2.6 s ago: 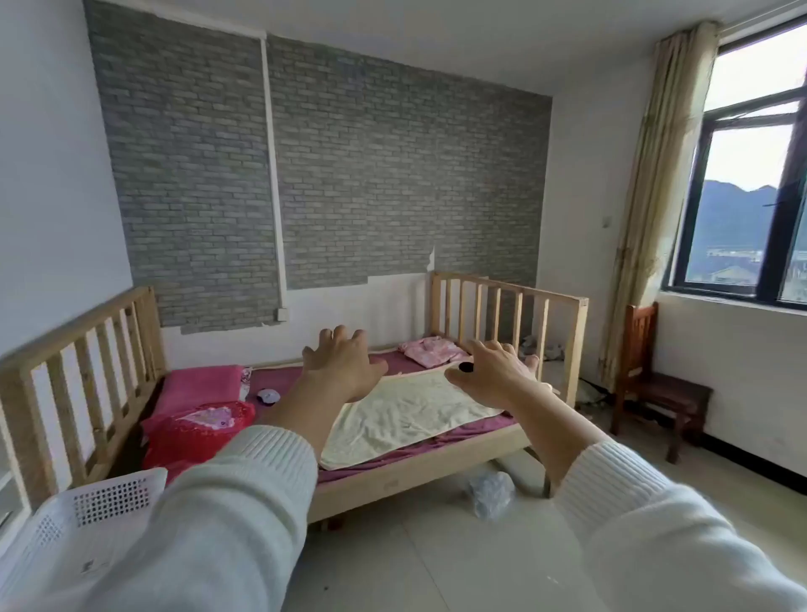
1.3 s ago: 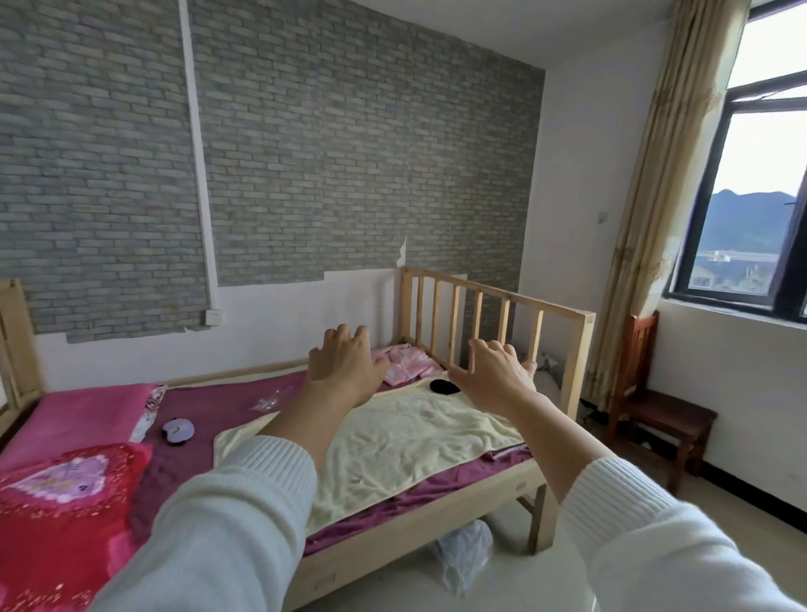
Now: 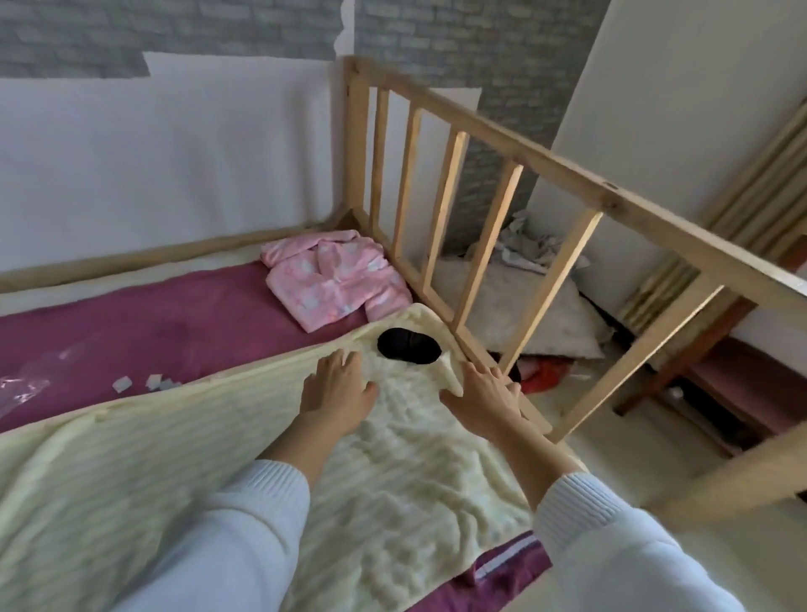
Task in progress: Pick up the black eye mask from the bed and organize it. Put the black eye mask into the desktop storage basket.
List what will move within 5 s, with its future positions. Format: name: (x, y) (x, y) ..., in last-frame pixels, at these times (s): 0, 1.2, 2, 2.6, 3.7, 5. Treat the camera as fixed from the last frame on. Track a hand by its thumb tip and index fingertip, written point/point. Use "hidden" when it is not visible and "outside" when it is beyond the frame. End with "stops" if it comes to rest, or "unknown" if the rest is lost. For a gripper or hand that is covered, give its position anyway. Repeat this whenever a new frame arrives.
black and pink eye mask: (409, 346) (397, 342) (363, 346) (317, 357) (267, 321) hidden
left hand: (373, 378)/(358, 358) (369, 377)/(358, 361) (337, 355)/(358, 331) (330, 356)/(306, 359) (280, 327)/(272, 311) unknown
right hand: (440, 389)/(459, 366) (416, 346)/(415, 346) (399, 341)/(383, 335) (369, 367)/(384, 375) (304, 350)/(299, 339) unknown

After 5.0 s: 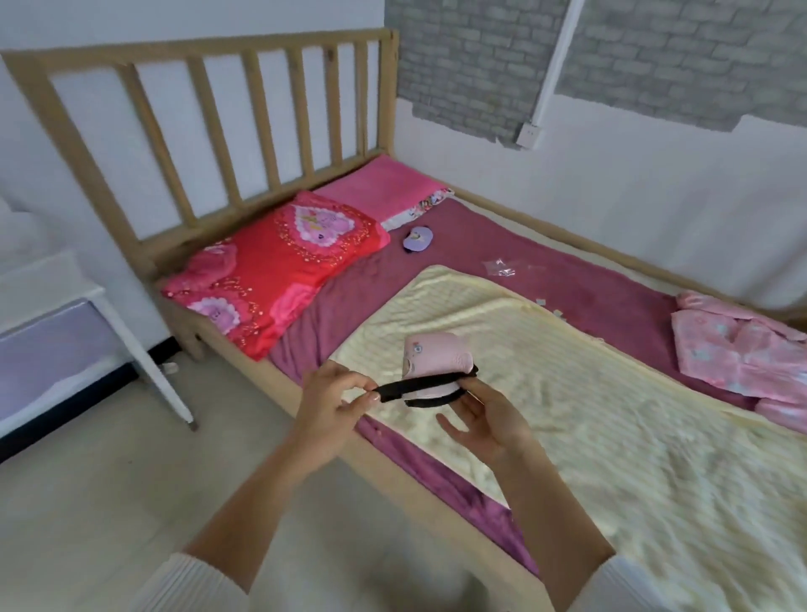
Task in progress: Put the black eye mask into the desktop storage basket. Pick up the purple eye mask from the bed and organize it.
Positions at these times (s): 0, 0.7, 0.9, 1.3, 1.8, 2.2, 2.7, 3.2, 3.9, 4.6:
black and pink eye mask: (436, 368) (33, 361) outside outside outside outside outside hidden hidden hidden
left hand: (374, 397)/(375, 392) outside/(0, 388) outside outside outside outside (123, 222)/(126, 203) (298, 229)/(301, 221) (360, 250)/(362, 232) (367, 252)/(364, 237)
right hand: (454, 386)/(456, 383) (54, 356)/(57, 353) (16, 316)/(19, 314) outside outside outside/(2, 278) (160, 218)/(164, 218) (340, 230)/(339, 236) (401, 244)/(409, 244) (413, 230)/(412, 234)

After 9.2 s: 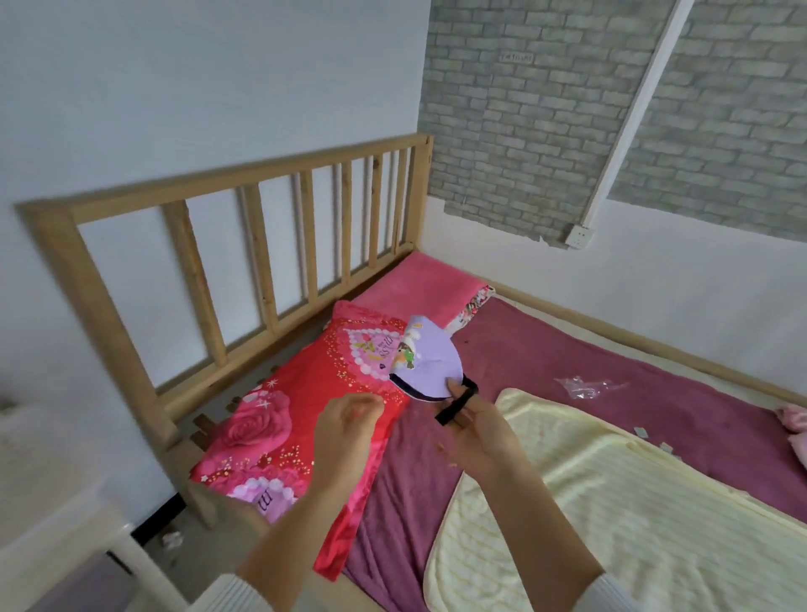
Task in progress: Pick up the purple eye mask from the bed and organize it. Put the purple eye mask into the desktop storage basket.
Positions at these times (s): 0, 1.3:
purple eye mask: (426, 361) (140, 471)
left hand: (383, 401)/(386, 395) (87, 492)/(100, 488)
right hand: (445, 390)/(436, 387) (183, 460)/(174, 464)

